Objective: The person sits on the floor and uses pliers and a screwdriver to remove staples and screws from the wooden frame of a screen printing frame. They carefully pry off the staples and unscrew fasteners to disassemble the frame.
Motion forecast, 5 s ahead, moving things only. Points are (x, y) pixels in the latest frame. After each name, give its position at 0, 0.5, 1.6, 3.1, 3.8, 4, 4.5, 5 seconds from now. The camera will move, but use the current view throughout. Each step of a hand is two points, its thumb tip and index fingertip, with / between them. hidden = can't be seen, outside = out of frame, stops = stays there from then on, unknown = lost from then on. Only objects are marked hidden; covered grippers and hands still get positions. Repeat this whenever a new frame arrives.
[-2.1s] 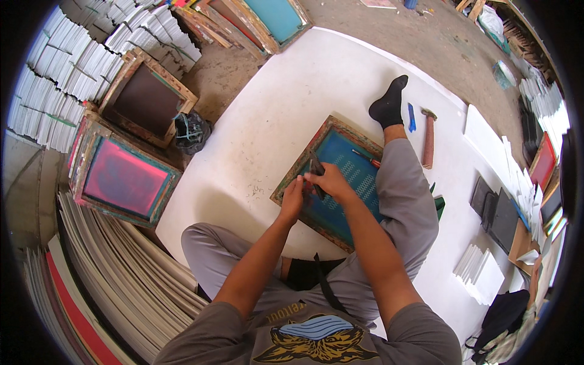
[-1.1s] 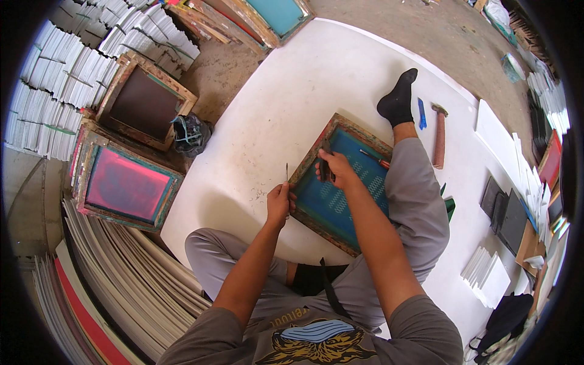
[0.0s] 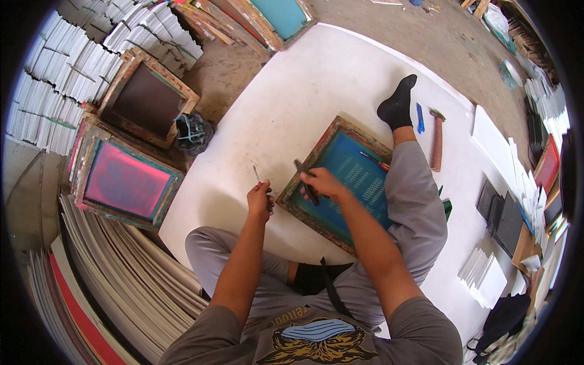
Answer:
black pliers: (306, 179) (327, 162) (330, 153) (329, 157) (325, 155) (302, 171) (302, 177) (332, 156)
red-handled screwdriver: (259, 182) (267, 178) (282, 169) (263, 177) (269, 171) (275, 161) (260, 171) (252, 178)
left hand: (268, 179)/(268, 186) (274, 177)/(276, 183) (287, 171)/(291, 175) (269, 174)/(273, 184) (276, 170)/(280, 175) (280, 160)/(287, 165) (269, 169)/(271, 175) (263, 178)/(262, 185)
right hand: (301, 176)/(304, 182) (328, 151)/(322, 153) (327, 160)/(331, 155) (332, 144)/(323, 151) (325, 166)/(328, 159) (300, 182)/(306, 179) (296, 176)/(297, 183) (332, 140)/(323, 150)

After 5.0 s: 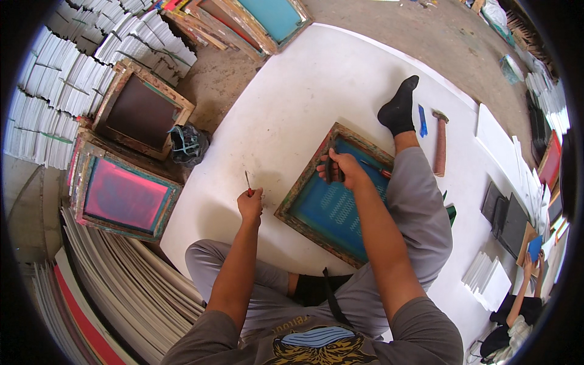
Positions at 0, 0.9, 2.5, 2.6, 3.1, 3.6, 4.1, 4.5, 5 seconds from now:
black pliers: (330, 164) (334, 162) (330, 156) (330, 157) (332, 155) (293, 183) (317, 162) (328, 154) (330, 154)
red-handled screwdriver: (250, 189) (251, 191) (251, 189) (252, 188) (255, 186) (270, 170) (252, 183) stops
left hand: (261, 188)/(260, 195) (260, 189)/(261, 197) (262, 184)/(262, 195) (264, 185)/(263, 196) (265, 183)/(266, 191) (273, 169)/(283, 174) (266, 182)/(266, 187) stops
right hand: (330, 148)/(321, 158) (332, 147)/(326, 159) (332, 141)/(322, 156) (332, 141)/(322, 155) (323, 159)/(326, 160) (293, 195)/(301, 194) (317, 151)/(311, 164) (331, 138)/(321, 151) (331, 141)/(324, 152)

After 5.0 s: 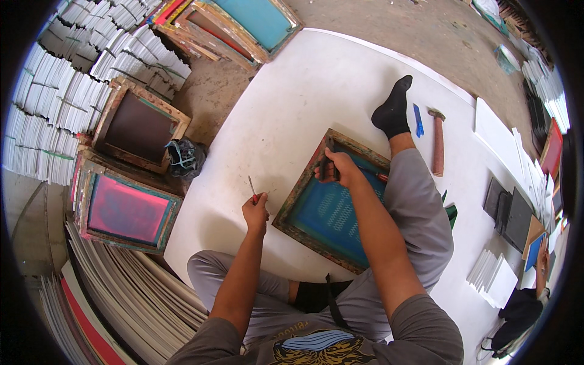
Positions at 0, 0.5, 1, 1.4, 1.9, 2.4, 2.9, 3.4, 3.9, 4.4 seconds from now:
black pliers: (326, 161) (329, 161) (340, 161) (347, 162) (361, 151) (347, 160) (339, 150) (314, 175) (282, 205) (320, 172)
right hand: (326, 147)/(320, 159) (326, 149)/(324, 161) (332, 151)/(338, 160) (338, 152)/(348, 162) (344, 146)/(354, 156) (338, 161)/(344, 164) (337, 159)/(344, 160) (338, 158)/(341, 156) (277, 215)/(288, 219) (321, 155)/(314, 170)

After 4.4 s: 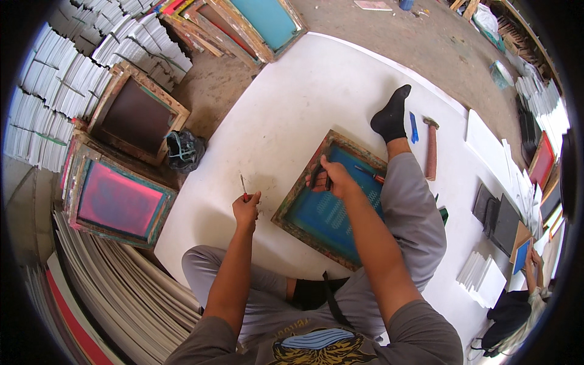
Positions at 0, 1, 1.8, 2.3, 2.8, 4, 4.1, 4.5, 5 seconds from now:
black pliers: (319, 172) (329, 160) (272, 219) (278, 223) (309, 221) (364, 210) stops
red-handled screwdriver: (245, 193) (264, 199) (245, 205) (238, 208) (282, 227) (319, 220) stops
left hand: (259, 192)/(257, 199) (275, 201)/(273, 206) (259, 197)/(265, 200) (256, 197)/(261, 203) (300, 217)/(303, 221) (306, 208)/(301, 203) (278, 214)/(270, 204) (266, 224)/(247, 200) (264, 234)/(253, 197)
right hand: (321, 155)/(313, 168) (320, 165)/(323, 165) (267, 214)/(274, 223) (277, 218)/(283, 226) (310, 211)/(312, 219) (324, 205)/(334, 188) (300, 211)/(307, 185) (275, 190)/(285, 167) (268, 218)/(285, 197)

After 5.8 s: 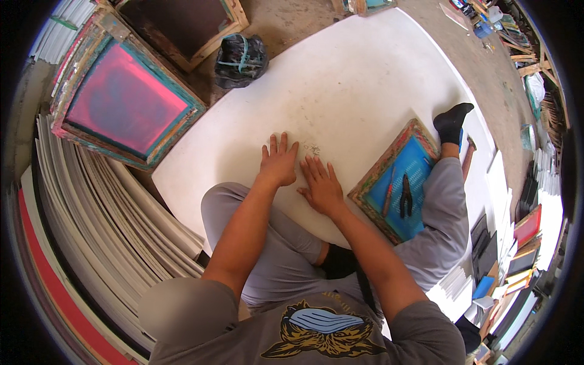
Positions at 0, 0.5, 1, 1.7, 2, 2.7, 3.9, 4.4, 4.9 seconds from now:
small pile of staples: (313, 151) (313, 145) (313, 142) (311, 141) (308, 145) (308, 144) (297, 111) hidden hidden
left hand: (287, 171)/(294, 142) (292, 173)/(296, 139) (302, 173)/(303, 139) (296, 166)/(300, 140) (298, 165)/(302, 138) (301, 165)/(304, 139) (278, 130)/(271, 106) (236, 78)/(234, 81) (236, 84)/(232, 86)
right hand: (299, 189)/(304, 162) (302, 180)/(310, 154) (304, 174)/(313, 149) (309, 152)/(321, 137) (306, 150)/(313, 135) (310, 145)/(311, 137) (296, 112)/(299, 112) (242, 58)/(247, 58) (252, 72)/(250, 72)

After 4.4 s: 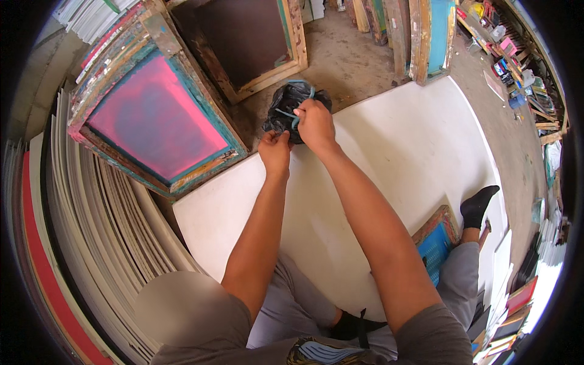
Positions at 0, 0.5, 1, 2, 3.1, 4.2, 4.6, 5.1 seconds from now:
black plastic bag: (294, 109) (288, 115) (286, 123) (291, 116) stops
left hand: (288, 129)/(284, 131) (287, 137)/(281, 137) (290, 143)/(285, 144) (281, 135)/(271, 135) (327, 227)/(339, 205) (327, 220)/(334, 198) (315, 172)/(313, 155) (309, 162)/(304, 150)
right hand: (299, 109)/(304, 111) (304, 126)/(302, 125) (292, 89)/(298, 87) (331, 154)/(334, 139) (335, 224)/(349, 208) (343, 211)/(346, 212) (350, 164)/(351, 167) (298, 122)/(300, 123)

